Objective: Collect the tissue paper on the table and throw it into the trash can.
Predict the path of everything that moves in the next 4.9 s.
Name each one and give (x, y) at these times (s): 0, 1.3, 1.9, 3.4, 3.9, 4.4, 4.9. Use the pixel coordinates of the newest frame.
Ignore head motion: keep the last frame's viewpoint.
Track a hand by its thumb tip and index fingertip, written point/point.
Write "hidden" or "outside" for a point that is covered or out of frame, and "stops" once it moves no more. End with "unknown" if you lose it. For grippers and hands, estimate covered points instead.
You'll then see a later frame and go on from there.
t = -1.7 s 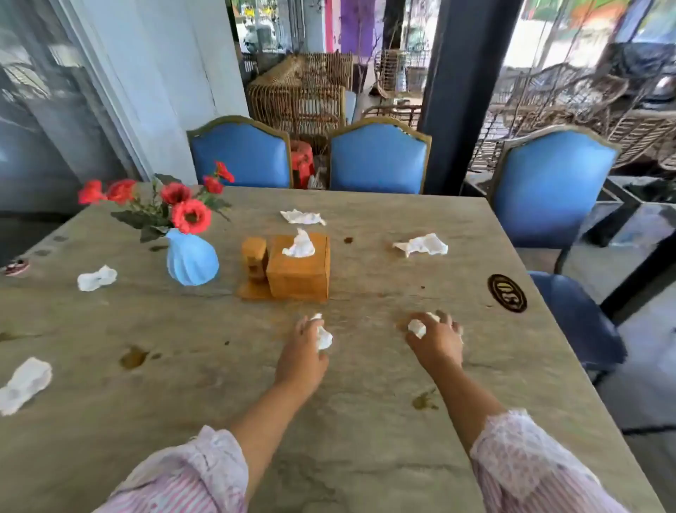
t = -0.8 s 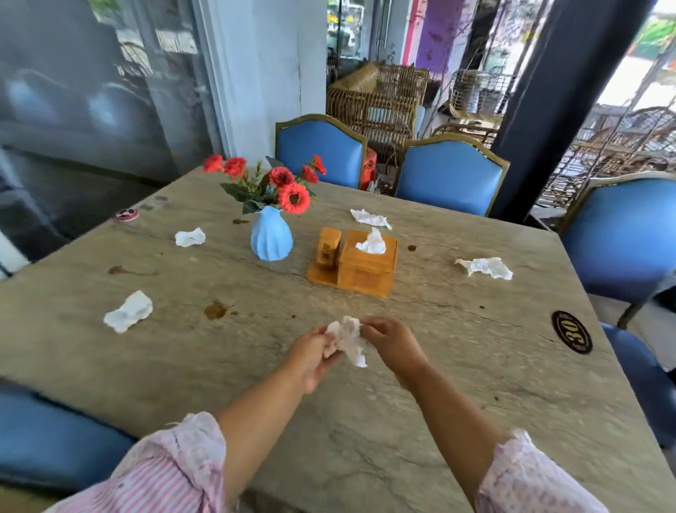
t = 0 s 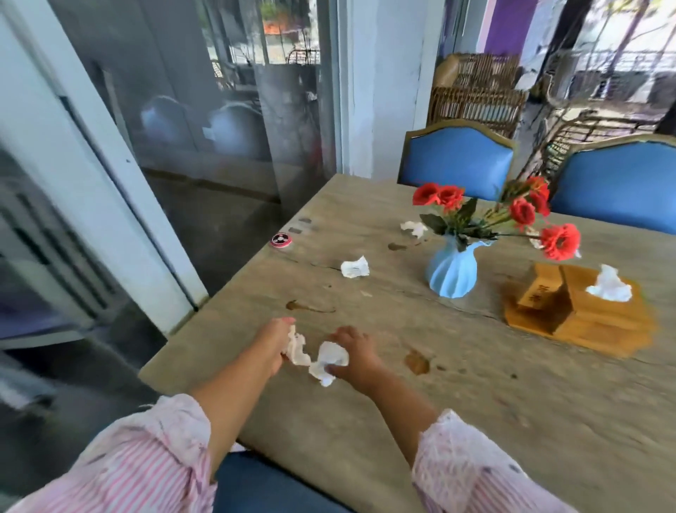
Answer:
crumpled white tissue: (296, 347) (317, 315) (551, 418) outside outside outside hidden
crumpled white tissue: (355, 268) (353, 291) (674, 449) outside outside hidden hidden
left hand: (290, 329)/(299, 319) (312, 308)/(317, 300) (536, 402)/(575, 410) outside outside outside outside
right hand: (327, 366)/(328, 339) (359, 288)/(355, 282) (654, 420)/(667, 427) outside outside outside outside

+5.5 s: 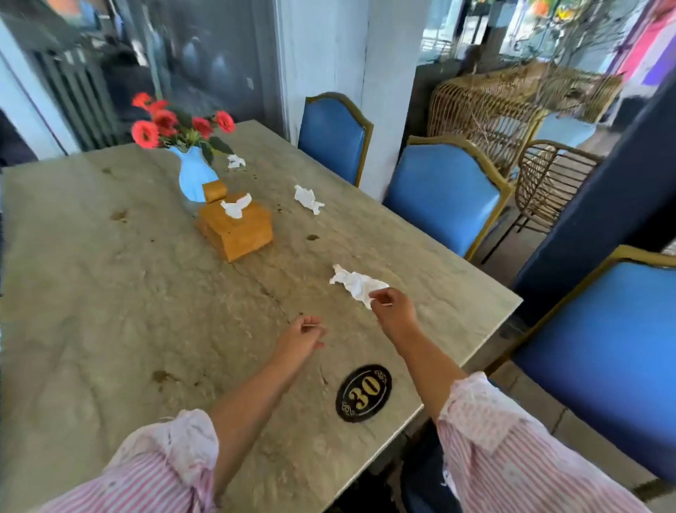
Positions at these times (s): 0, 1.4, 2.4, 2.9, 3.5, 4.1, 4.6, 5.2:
crumpled white tissue: (359, 285) (282, 265) (311, 371) outside hidden hidden hidden hidden
crumpled white tissue: (308, 199) (302, 195) (342, 346) outside outside hidden hidden hidden
left hand: (323, 327)/(324, 322) (267, 247)/(268, 249) (285, 387)/(283, 375) outside outside outside (39, 481)/(54, 438) outside
right hand: (373, 303)/(368, 297) (305, 207)/(304, 203) (344, 367)/(343, 356) outside outside outside (108, 443)/(130, 415) outside

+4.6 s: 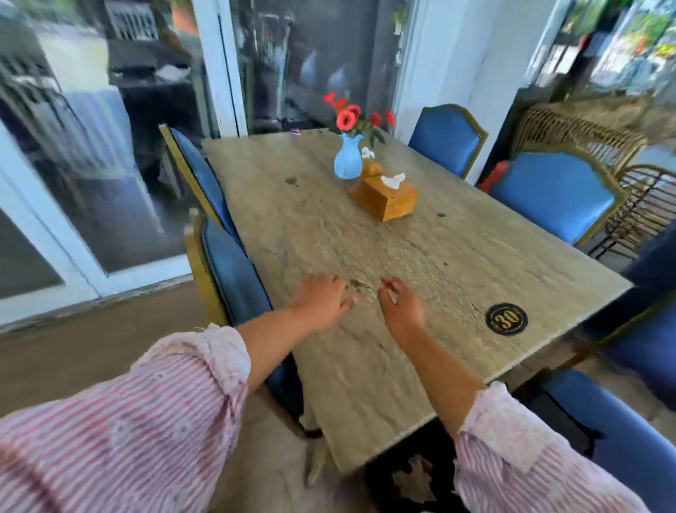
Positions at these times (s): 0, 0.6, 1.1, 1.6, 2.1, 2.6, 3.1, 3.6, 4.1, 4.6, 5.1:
crumpled white tissue: (368, 153) (368, 153) (368, 153) (368, 153) (368, 153) (362, 153) (306, 141) (275, 158) (281, 218) (356, 333) (469, 439)
left hand: (357, 291)/(345, 279) (236, 186)/(242, 182) (237, 138)/(242, 140) (249, 123)/(257, 125) (293, 137)/(301, 137) (305, 144)/(314, 146) (283, 122)/(291, 125) (256, 145)/(265, 150) (258, 203)/(271, 212) (333, 298)/(352, 300) (423, 381)/(451, 372)
right hand: (380, 286)/(380, 280) (255, 185)/(270, 184) (250, 148)/(259, 150) (268, 134)/(275, 136) (331, 138)/(337, 140) (351, 156)/(360, 156) (303, 134)/(307, 137) (270, 149)/(272, 152) (274, 203)/(278, 204) (355, 319)/(357, 316) (473, 428)/(473, 425)

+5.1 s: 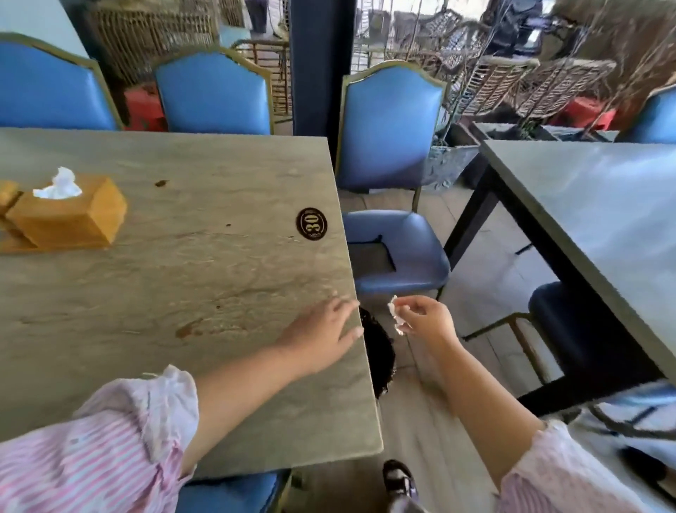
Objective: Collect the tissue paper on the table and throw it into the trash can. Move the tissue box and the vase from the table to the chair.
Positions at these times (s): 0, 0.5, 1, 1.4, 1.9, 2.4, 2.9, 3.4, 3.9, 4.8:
crumpled white tissue: (397, 315) (408, 315) (367, 336) hidden hidden hidden hidden hidden hidden hidden
wooden tissue box: (61, 213) (61, 213) (61, 213) (61, 213) (61, 213) (61, 213) (61, 213) (61, 213) (70, 214) (48, 219)
left hand: (362, 324)/(359, 294) (416, 324)/(396, 307) (377, 343)/(360, 336) (390, 324)/(374, 318) (382, 267)/(369, 261) (120, 300)/(124, 297) outside outside outside outside
right hand: (396, 307)/(393, 305) (408, 310)/(407, 307) (365, 331)/(367, 334) (387, 308)/(381, 312) (367, 253)/(357, 256) (184, 286)/(172, 287) (27, 285)/(16, 287) (51, 204)/(86, 202) (83, 197)/(99, 205) (61, 200)/(73, 207)

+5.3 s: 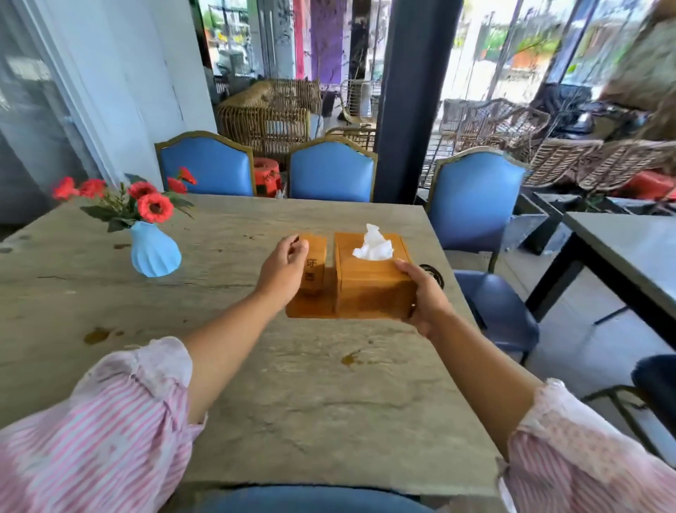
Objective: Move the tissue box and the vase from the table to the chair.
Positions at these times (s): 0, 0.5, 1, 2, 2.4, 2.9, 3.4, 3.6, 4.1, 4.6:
wooden tissue box: (361, 277) (527, 335) (552, 295) (498, 268) (489, 270) stops
left hand: (305, 237)/(298, 232) (490, 298)/(476, 279) (520, 266)/(509, 253) (477, 253)/(466, 251) (470, 258)/(460, 255) (470, 260)/(459, 258) (484, 255)/(471, 252) (503, 261)/(491, 255) (501, 287)/(479, 283) (460, 346)/(430, 340)
right hand: (395, 263)/(394, 271) (578, 323)/(561, 330) (589, 286)/(587, 288) (515, 263)/(512, 265) (503, 263)/(500, 268) (502, 266)/(499, 269) (509, 263)/(512, 265) (511, 259)/(511, 256) (499, 289)/(489, 277) (468, 330)/(451, 310)

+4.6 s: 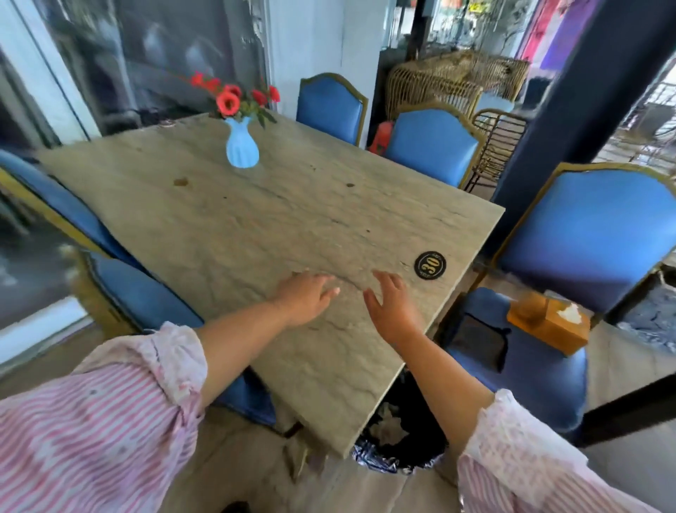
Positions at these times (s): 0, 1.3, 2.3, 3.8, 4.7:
blue vase with red flowers: (241, 144) (241, 144) (236, 147) (361, 285) (556, 344)
left hand: (337, 288)/(330, 277) (144, 159)/(154, 158) (202, 164)/(211, 158) (333, 268)/(349, 262) (527, 333)/(522, 317)
right hand: (366, 288)/(374, 270) (175, 162)/(190, 161) (222, 144)/(254, 142) (334, 282)/(390, 276) (542, 341)/(580, 337)

